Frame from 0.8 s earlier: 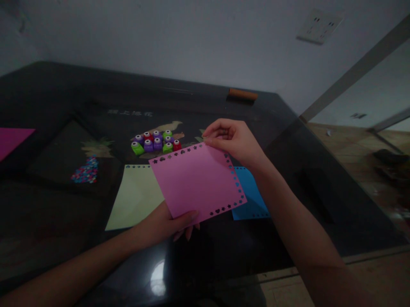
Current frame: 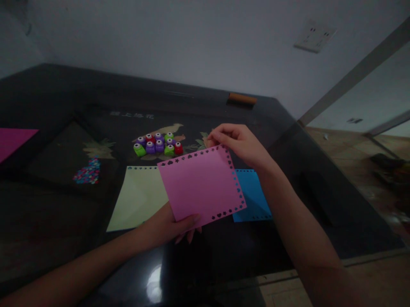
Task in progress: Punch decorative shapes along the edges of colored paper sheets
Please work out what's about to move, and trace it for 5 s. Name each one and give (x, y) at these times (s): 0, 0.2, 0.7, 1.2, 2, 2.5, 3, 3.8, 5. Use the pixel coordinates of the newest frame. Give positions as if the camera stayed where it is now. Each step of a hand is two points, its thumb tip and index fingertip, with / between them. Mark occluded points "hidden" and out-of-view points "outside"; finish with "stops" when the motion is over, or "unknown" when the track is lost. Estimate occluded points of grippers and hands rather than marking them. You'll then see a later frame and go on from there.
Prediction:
pink paper sheet with punched edges: (202, 186) (204, 187) (209, 192) (210, 193) (212, 193) (210, 193) (189, 167) (169, 159) (173, 167)
purple craft punch: (171, 143) (171, 143) (171, 143) (171, 143) (173, 142) (180, 130) (188, 150) (205, 192) (201, 194)
left hand: (204, 216)/(197, 231) (204, 218)/(198, 231) (205, 225)/(200, 232) (205, 226)/(201, 230) (204, 227)/(202, 228) (203, 227)/(201, 232) (196, 200)/(197, 216) (189, 192)/(189, 211) (188, 199)/(183, 217)
right hand: (211, 135)/(209, 142) (218, 127)/(214, 138) (202, 141)/(202, 146) (174, 139)/(176, 139) (169, 145)/(170, 142) (180, 128)/(181, 130) (217, 171)/(215, 164) (201, 199)/(201, 185) (194, 204)/(198, 192)

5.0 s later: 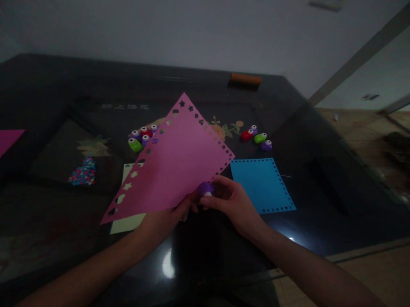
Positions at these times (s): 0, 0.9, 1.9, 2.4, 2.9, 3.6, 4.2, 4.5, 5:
pink paper sheet with punched edges: (173, 162) (173, 162) (174, 162) (174, 164) (174, 164) (173, 159) (169, 156) (168, 156) (155, 150)
purple craft punch: (206, 190) (207, 191) (207, 191) (207, 191) (207, 191) (208, 189) (206, 188) (206, 189) (213, 177)
left hand: (192, 196)/(188, 214) (195, 197)/(190, 218) (195, 196)/(189, 219) (194, 198)/(188, 219) (194, 198)/(186, 220) (195, 197)/(192, 214) (193, 192)/(191, 211) (192, 192)/(190, 211) (188, 185)/(190, 203)
right hand: (198, 202)/(202, 188) (199, 202)/(201, 185) (199, 201)/(200, 187) (199, 200)/(200, 186) (199, 199)/(201, 187) (200, 196)/(202, 186) (198, 198)/(200, 184) (198, 199)/(200, 186) (214, 175)/(206, 174)

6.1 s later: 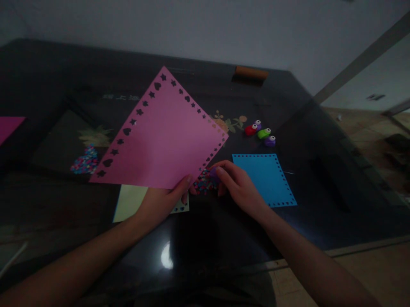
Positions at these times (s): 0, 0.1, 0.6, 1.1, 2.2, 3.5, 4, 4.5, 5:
pink paper sheet with punched edges: (163, 138) (163, 138) (166, 138) (164, 139) (176, 149) (197, 150) (214, 157) (219, 161) (231, 166)
purple craft punch: (215, 174) (215, 173) (216, 179) (222, 171) (268, 126) hidden (257, 136) stops
left hand: (190, 176)/(191, 195) (191, 176)/(191, 195) (191, 177)/(192, 194) (191, 176)/(192, 194) (196, 182)/(196, 195) (197, 186)/(194, 196) (199, 186)/(198, 192) (198, 182)/(196, 191) (202, 193)/(197, 199)
right hand: (214, 167)/(210, 172) (214, 169)/(210, 172) (210, 181)/(208, 174) (215, 177)/(213, 165) (261, 129)/(263, 124) (252, 145)/(247, 143) (244, 163)/(244, 163) (245, 165)/(247, 163) (260, 163)/(260, 149)

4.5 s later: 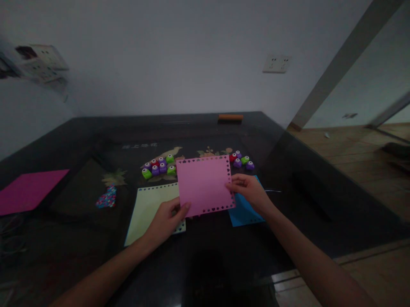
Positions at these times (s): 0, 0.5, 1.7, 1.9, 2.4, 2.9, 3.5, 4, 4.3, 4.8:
pink paper sheet with punched edges: (206, 185) (214, 187) (251, 197) (251, 197) (250, 197) (250, 197) (248, 199) stops
left hand: (191, 203)/(190, 212) (193, 211)/(192, 220) (223, 229)/(233, 218) stops
right hand: (225, 185)/(227, 185) (234, 183)/(235, 173) (266, 194)/(266, 180) (266, 194)/(265, 181) (265, 195)/(264, 181) (264, 194)/(264, 181) (268, 191)/(268, 182) (264, 193)/(264, 187) stops

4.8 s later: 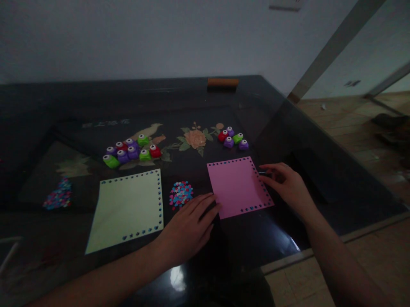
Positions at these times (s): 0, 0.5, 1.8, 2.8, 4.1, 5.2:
pale green paper sheet with punched edges: (129, 207) (129, 207) (129, 207) (129, 209) (119, 202) (164, 190)
left hand: (208, 223)/(222, 207) (209, 227)/(228, 217) (132, 195)/(132, 173) (133, 200)/(130, 176) (97, 179)/(98, 173) (150, 206)/(150, 214)
right hand: (258, 175)/(259, 169) (260, 175)/(261, 168) (156, 184)/(154, 168) (153, 189)/(153, 171) (145, 186)/(141, 180) (187, 174)/(188, 175)

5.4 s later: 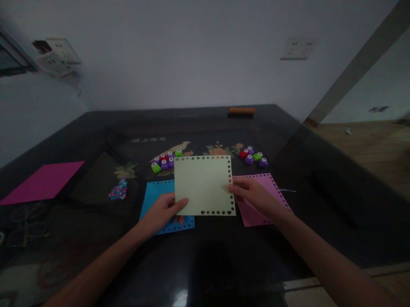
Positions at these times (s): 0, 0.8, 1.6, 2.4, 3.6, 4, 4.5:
pale green paper sheet with punched edges: (204, 185) (211, 187) (217, 179) (223, 172) (221, 173) (222, 172) (232, 162)
purple craft punch: (164, 165) (164, 165) (164, 165) (164, 165) (164, 166) (163, 165) (182, 172)
left hand: (192, 200)/(185, 211) (196, 202)/(194, 212) (158, 163)/(160, 164) (152, 161)/(154, 158) (166, 170)/(163, 163) (166, 168)/(163, 162) (188, 177)/(185, 168)
right hand: (225, 187)/(224, 193) (220, 201)/(215, 197) (225, 193)/(220, 191) (229, 188)/(225, 186) (228, 187)/(224, 185) (228, 188)/(224, 185) (234, 181)/(231, 177)

